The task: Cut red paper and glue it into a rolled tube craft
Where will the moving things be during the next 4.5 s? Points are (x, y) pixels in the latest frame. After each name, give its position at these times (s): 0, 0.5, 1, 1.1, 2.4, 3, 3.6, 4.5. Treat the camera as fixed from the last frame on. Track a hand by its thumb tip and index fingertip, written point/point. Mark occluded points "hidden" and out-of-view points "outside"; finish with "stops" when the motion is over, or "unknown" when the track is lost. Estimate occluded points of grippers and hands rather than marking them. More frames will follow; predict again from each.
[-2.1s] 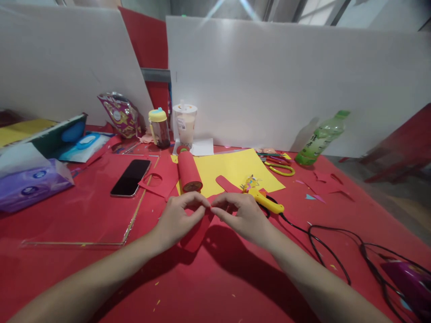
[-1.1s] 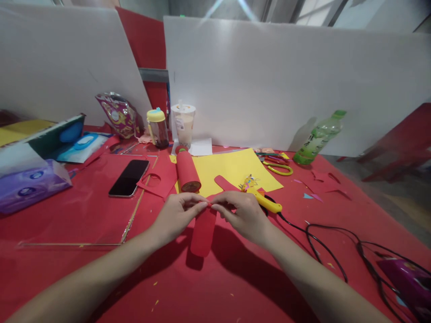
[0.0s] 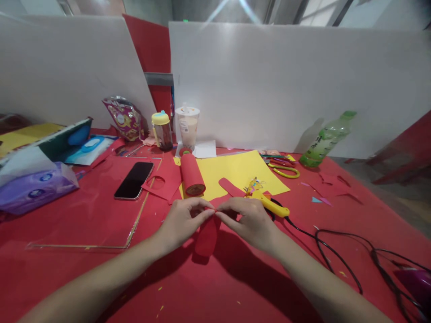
red paper strip with rounded end: (207, 236) (213, 234) (214, 235) (214, 236) (215, 236) (215, 235) (213, 238) (220, 222)
left hand: (213, 211)/(213, 212) (212, 210)/(212, 212) (213, 208)/(211, 210) (213, 208)/(212, 210) (211, 208)/(212, 212) (211, 210)/(213, 213) (210, 210)/(210, 216) (204, 198)/(204, 204)
right hand: (218, 210)/(216, 217) (218, 210)/(217, 213) (215, 208)/(215, 210) (215, 207)/(215, 210) (215, 209)/(214, 210) (217, 208)/(214, 211) (219, 210)/(217, 216) (227, 199)/(228, 207)

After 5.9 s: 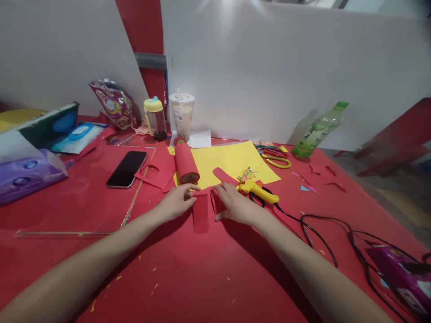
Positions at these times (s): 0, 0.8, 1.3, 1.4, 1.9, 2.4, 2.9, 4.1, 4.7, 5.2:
red paper strip with rounded end: (201, 212) (200, 203) (200, 206) (200, 207) (205, 206) (205, 208) (207, 204) (214, 190) stops
red paper strip with rounded end: (215, 203) (216, 193) (209, 200) (209, 201) (210, 205) hidden hidden hidden hidden hidden
left hand: (195, 199)/(200, 191) (193, 188)/(197, 184) (196, 189)/(197, 186) (196, 188)/(199, 187) (199, 190)/(199, 188) (201, 193)/(204, 191) (204, 188)/(201, 191) (215, 210)/(206, 205) (213, 204)/(202, 206) (214, 206)/(202, 208)
right hand: (217, 219)/(211, 193) (220, 190)/(216, 171) (213, 197)/(207, 191) (213, 198)/(207, 194) (212, 192)/(208, 190) (209, 196)/(209, 188) (210, 192)/(215, 191) (224, 176)/(233, 181) stops

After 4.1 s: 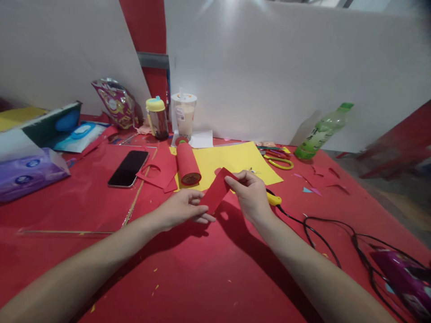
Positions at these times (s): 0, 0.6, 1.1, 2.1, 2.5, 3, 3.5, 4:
red paper strip with rounded end: (216, 191) (217, 190) (217, 191) (207, 207) (206, 207) (206, 206) (207, 206) (207, 210)
left hand: (217, 211)/(208, 206) (216, 205)/(204, 206) (216, 207)/(204, 209) (210, 194)/(205, 200) (210, 193)/(205, 200) (211, 193)/(206, 198) (209, 194)/(206, 200) (208, 195)/(201, 204)
right hand: (226, 177)/(235, 182) (227, 177)/(237, 181) (227, 177)/(237, 181) (219, 186)/(225, 188) (220, 186)/(226, 187) (220, 186)/(226, 187) (221, 186)/(225, 187) (217, 190)/(226, 192)

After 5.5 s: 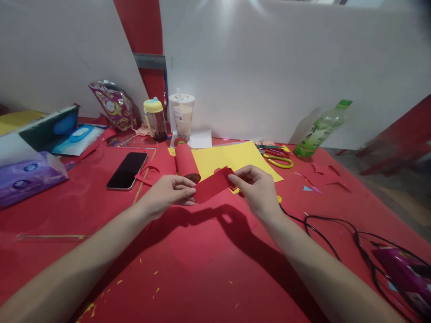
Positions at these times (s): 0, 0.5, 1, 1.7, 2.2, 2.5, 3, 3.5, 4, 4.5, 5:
red paper strip with rounded end: (211, 187) (211, 186) (212, 185) (209, 184) (210, 182) (210, 182) (211, 182) (209, 199) (203, 221) stops
left hand: (198, 192)/(194, 189) (197, 194)/(194, 189) (198, 187)/(194, 189) (195, 186)/(192, 184) (195, 182)/(189, 181) (196, 185)/(190, 182) (197, 185)/(190, 183) (201, 210)/(196, 205) (204, 199)/(197, 211) (204, 192)/(200, 203) (205, 195)/(206, 202)
right hand: (229, 174)/(234, 178) (230, 174)/(235, 178) (230, 174)/(235, 177) (226, 177)/(233, 181) (227, 176)/(234, 179) (227, 175)/(234, 179) (227, 175)/(235, 175) (222, 182)/(222, 186) (211, 201)/(210, 202) (217, 192)/(212, 191) (214, 194)/(207, 195)

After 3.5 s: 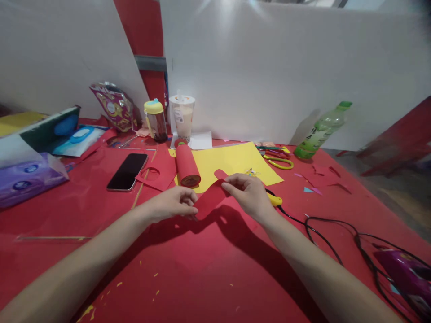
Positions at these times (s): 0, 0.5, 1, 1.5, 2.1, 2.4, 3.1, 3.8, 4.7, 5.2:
red paper strip with rounded end: (209, 200) (203, 223) (205, 221) (206, 222) (204, 219) (204, 223) (206, 225) (202, 216) stops
left hand: (201, 212)/(197, 207) (205, 200)/(197, 212) (205, 193)/(201, 204) (205, 196)/(206, 203) (206, 195)/(206, 201) (204, 197)/(206, 202) (205, 197)/(207, 201) (201, 198)/(209, 197) (201, 197)/(209, 199) (202, 199)/(210, 201)
right hand: (222, 184)/(222, 187) (212, 202)/(210, 203) (217, 194)/(213, 193) (214, 196)/(207, 196) (215, 195)/(207, 193) (218, 198)/(205, 198) (219, 202)/(206, 198) (211, 196)/(208, 196) (212, 200)/(209, 198) (213, 200)/(211, 200)

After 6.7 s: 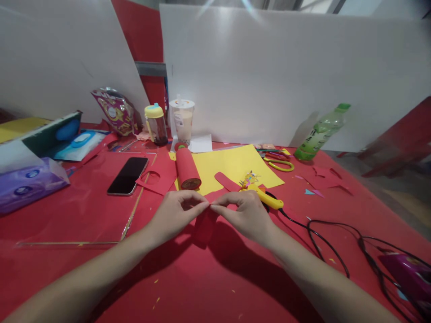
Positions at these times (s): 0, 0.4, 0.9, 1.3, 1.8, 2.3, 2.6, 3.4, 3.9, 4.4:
red paper strip with rounded end: (204, 226) (205, 224) (204, 227) (204, 227) (203, 231) (201, 228) (193, 219) (200, 222) stops
left hand: (206, 204)/(208, 207) (204, 202)/(207, 204) (206, 205)/(208, 208) (205, 204)/(206, 209) (205, 205)/(205, 211) (203, 201)/(204, 207) (195, 193)/(192, 203) (199, 206)/(200, 212) (202, 201)/(200, 210) (200, 201)/(204, 206)
right hand: (213, 206)/(208, 211) (214, 205)/(210, 209) (213, 207)/(208, 211) (214, 206)/(207, 212) (210, 208)/(208, 214) (214, 205)/(207, 211) (211, 201)/(212, 209) (203, 208)/(208, 221) (204, 205)/(209, 217) (207, 203)/(209, 215)

